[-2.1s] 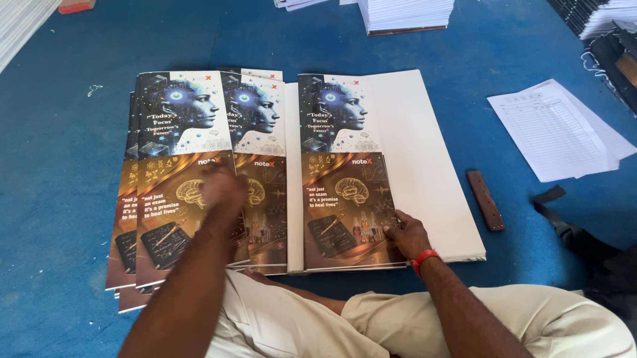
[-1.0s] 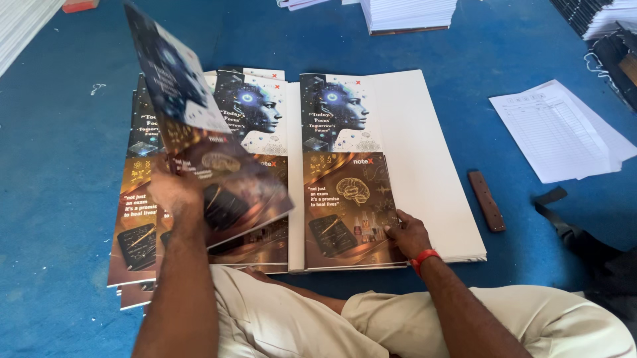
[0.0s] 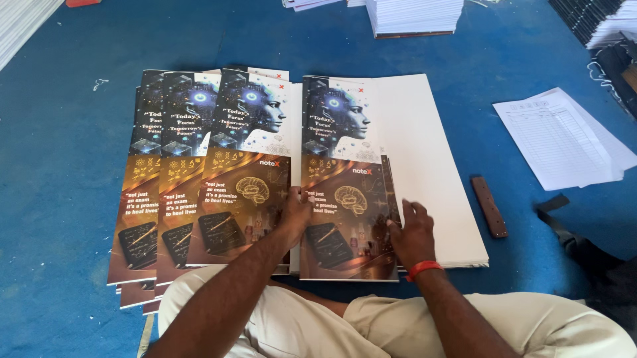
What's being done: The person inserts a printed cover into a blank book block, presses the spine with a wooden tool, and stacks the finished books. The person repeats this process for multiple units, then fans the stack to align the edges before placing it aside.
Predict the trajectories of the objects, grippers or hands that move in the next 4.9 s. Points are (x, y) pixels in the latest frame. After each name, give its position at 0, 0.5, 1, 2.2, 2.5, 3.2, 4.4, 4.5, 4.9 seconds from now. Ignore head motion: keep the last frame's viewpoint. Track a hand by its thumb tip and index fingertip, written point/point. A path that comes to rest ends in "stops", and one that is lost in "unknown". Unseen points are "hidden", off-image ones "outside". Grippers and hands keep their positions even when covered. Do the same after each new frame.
long noteX book with blue and brown cover: (247, 160) (247, 160) (248, 164) (338, 153) (348, 161) (353, 164) stops
long noteX book with blue and brown cover: (184, 164) (184, 164) (184, 164) (184, 164) (184, 164) (184, 164) (240, 130) (248, 125) (273, 90)
left hand: (312, 199)/(307, 191) (273, 191)/(260, 191) (214, 192)/(191, 182) (309, 187)/(298, 182) (317, 196)/(307, 192) (252, 186)/(248, 182) (212, 166)/(194, 164) (216, 166)/(203, 160) (235, 145)/(223, 139)
right hand: (389, 224)/(402, 202) (363, 253)/(357, 225) (363, 253)/(357, 226) (419, 198)/(423, 180) (386, 211)/(394, 188) (370, 241)/(371, 215) (367, 237)/(369, 214) stops

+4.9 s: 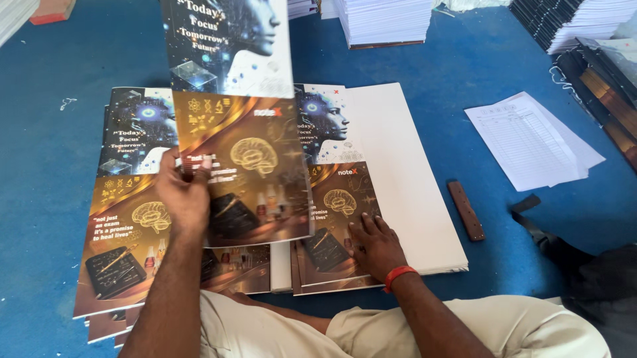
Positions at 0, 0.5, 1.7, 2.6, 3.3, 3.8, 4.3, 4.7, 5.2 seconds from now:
long noteX book with blue and brown cover: (237, 107) (311, 172) (321, 179) (321, 179) hidden hidden hidden hidden hidden
long noteX book with blue and brown cover: (251, 182) (251, 182) (226, 182) (204, 107) (312, 155) (321, 179) (325, 184) (352, 104) (352, 104)
left hand: (208, 160)/(195, 154) (283, 193)/(275, 187) (212, 215)/(166, 206) (185, 156)/(170, 158) (281, 190)/(272, 189) (294, 214)/(276, 205) (324, 228)/(330, 217) (338, 243)/(330, 208) (386, 198)/(396, 157)
right hand: (350, 246)/(350, 225) (379, 220)/(373, 212) (357, 251)/(359, 222) (356, 250)/(358, 221) (366, 253)/(365, 217) (379, 225)/(377, 213) (360, 250)/(363, 220) (409, 210)/(415, 176) (514, 197)/(526, 160)

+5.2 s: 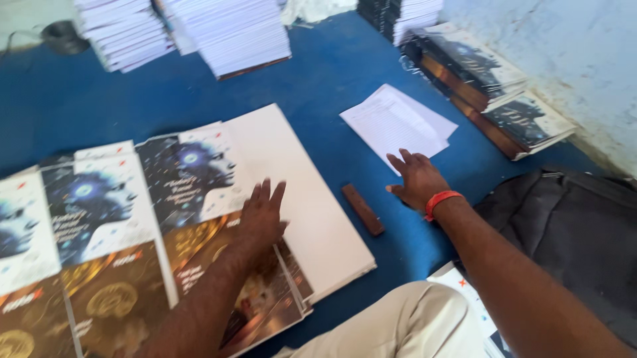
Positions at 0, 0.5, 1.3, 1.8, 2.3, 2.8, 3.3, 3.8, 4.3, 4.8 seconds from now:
thick bundle of long books: (463, 65) (463, 65) (478, 61) (482, 55) (482, 59) (488, 81) (468, 79) outside (341, 33) (341, 33)
left hand: (285, 223)/(282, 182) (398, 126)/(395, 90) (421, 100)/(420, 57) (409, 93)/(399, 59) (390, 91)/(376, 68) (374, 100)/(365, 80) (352, 105)/(344, 94) (321, 98)/(314, 86) (296, 110)/(289, 91) (276, 152)/(265, 133)
right hand: (390, 189)/(390, 154) (452, 142)/(458, 111) (519, 70)/(521, 85) (512, 68)/(510, 80) (505, 84)/(503, 88) (510, 97)/(505, 104) (487, 108)/(490, 106) (418, 14)/(416, 11) (353, 91)/(357, 93) (432, 129)/(437, 122)

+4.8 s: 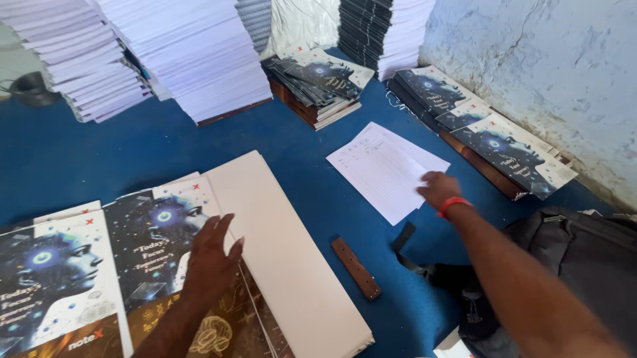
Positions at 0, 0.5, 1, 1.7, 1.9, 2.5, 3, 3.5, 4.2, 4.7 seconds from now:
small bunch of short robot-face notebooks: (513, 157) (513, 157) (513, 151) (400, 102) (347, 128) (306, 239) (289, 301) (281, 263) (260, 259) (299, 265)
left hand: (242, 241)/(229, 217) (257, 202)/(248, 180) (349, 150)/(348, 125) (362, 156)/(342, 143) (347, 147)/(339, 147) (251, 245)/(261, 249) (184, 286)/(202, 281) (222, 293)/(215, 274) (191, 279)/(191, 277) (226, 259)/(234, 261)
right hand: (417, 191)/(421, 181) (452, 162)/(457, 147) (444, 144)/(449, 126) (414, 125)/(402, 111) (372, 153)/(356, 136) (269, 301)/(252, 289) (324, 261)/(341, 224) (314, 268)/(312, 248) (311, 292)/(310, 282) (324, 317)/(334, 286)

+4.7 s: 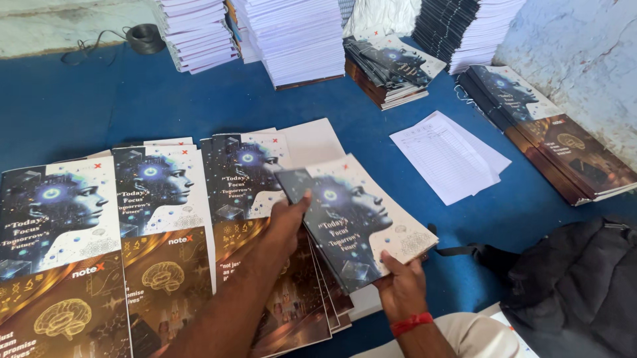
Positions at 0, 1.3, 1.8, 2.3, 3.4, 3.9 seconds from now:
long noteX book with blue and brown cover: (254, 224) (254, 224) (254, 224) (255, 237) (277, 232) (272, 224)
small bunch of short robot-face notebooks: (356, 221) (406, 67) stops
left hand: (307, 193)/(311, 198) (288, 199)/(283, 201) (257, 262)/(247, 251) (243, 292)/(222, 291) (254, 300)/(245, 310) (184, 283)/(173, 281)
right hand: (384, 254)/(395, 233) (443, 88)/(439, 99) (364, 193)/(365, 193) (313, 311)/(319, 283) (335, 290)/(340, 273) (339, 285)/(339, 275)

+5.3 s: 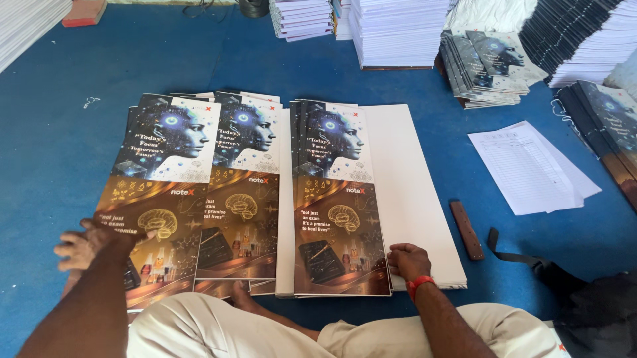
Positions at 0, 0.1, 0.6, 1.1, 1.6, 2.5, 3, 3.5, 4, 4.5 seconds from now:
long noteX book with blue and brown cover: (156, 190) (163, 185) (193, 103) (325, 161) (336, 188) stops
left hand: (150, 234)/(83, 228) (149, 224)/(86, 215) (153, 125)/(140, 113) (292, 196)/(286, 191) (305, 224)/(295, 215) (193, 234)/(142, 213) (195, 234)/(137, 219) (179, 224)/(145, 222) (208, 233)/(180, 210) (210, 217)/(188, 200)
right hand: (394, 254)/(391, 249) (393, 254)/(390, 249) (392, 253)/(390, 247) (402, 238)/(397, 245) (371, 265)/(384, 235) (357, 264)/(357, 240) (366, 237)/(380, 209) (403, 230)/(416, 224) (399, 232)/(409, 225) (398, 232)/(408, 225)

